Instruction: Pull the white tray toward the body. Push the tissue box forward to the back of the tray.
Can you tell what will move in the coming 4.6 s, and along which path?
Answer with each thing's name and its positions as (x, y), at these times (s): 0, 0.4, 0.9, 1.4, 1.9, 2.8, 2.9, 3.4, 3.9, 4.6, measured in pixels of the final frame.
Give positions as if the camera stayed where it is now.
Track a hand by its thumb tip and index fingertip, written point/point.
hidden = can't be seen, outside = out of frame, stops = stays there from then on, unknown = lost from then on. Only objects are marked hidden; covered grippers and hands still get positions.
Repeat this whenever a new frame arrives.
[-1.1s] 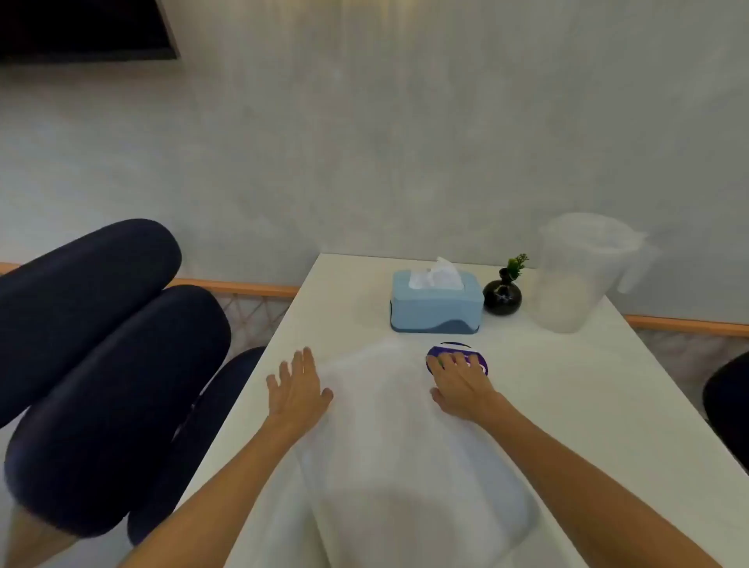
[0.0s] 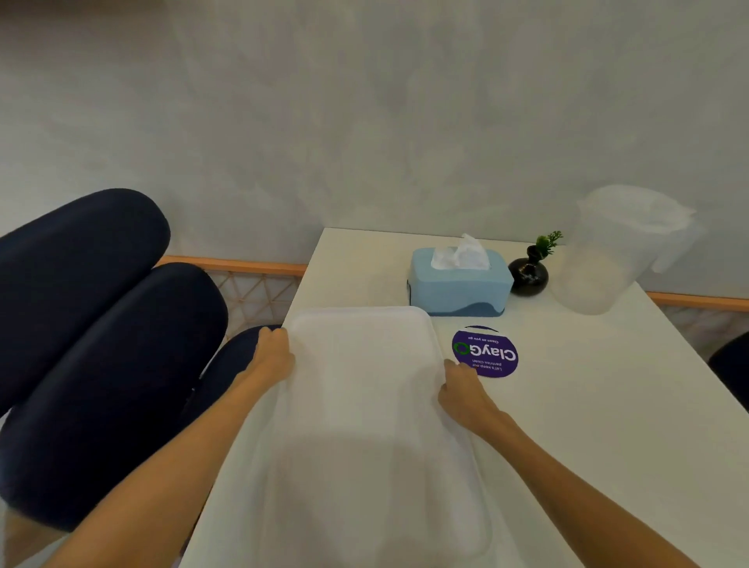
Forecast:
white plastic tray: (370, 422) (357, 420) (357, 420) (357, 417) (358, 352) stops
light blue tissue box: (460, 281) (460, 281) (460, 281) (460, 281) (460, 281) (407, 243) (398, 239) (371, 245) (366, 233) (365, 228)
left hand: (277, 352)/(279, 349) (287, 343)/(285, 348) (279, 344)/(287, 349) (289, 333)/(290, 318) (388, 298)/(382, 284) (376, 228)/(375, 239) (366, 225)/(363, 234) (340, 233)/(337, 244) (339, 217)/(338, 228) (339, 214)/(334, 230)
right hand: (450, 384)/(446, 373) (438, 389)/(439, 382) (431, 387)/(433, 381) (431, 381)/(437, 370) (492, 332)/(504, 317) (434, 240)/(443, 239) (425, 236)/(435, 232) (394, 238)/(405, 235) (384, 226)/(399, 226) (385, 225)/(406, 231)

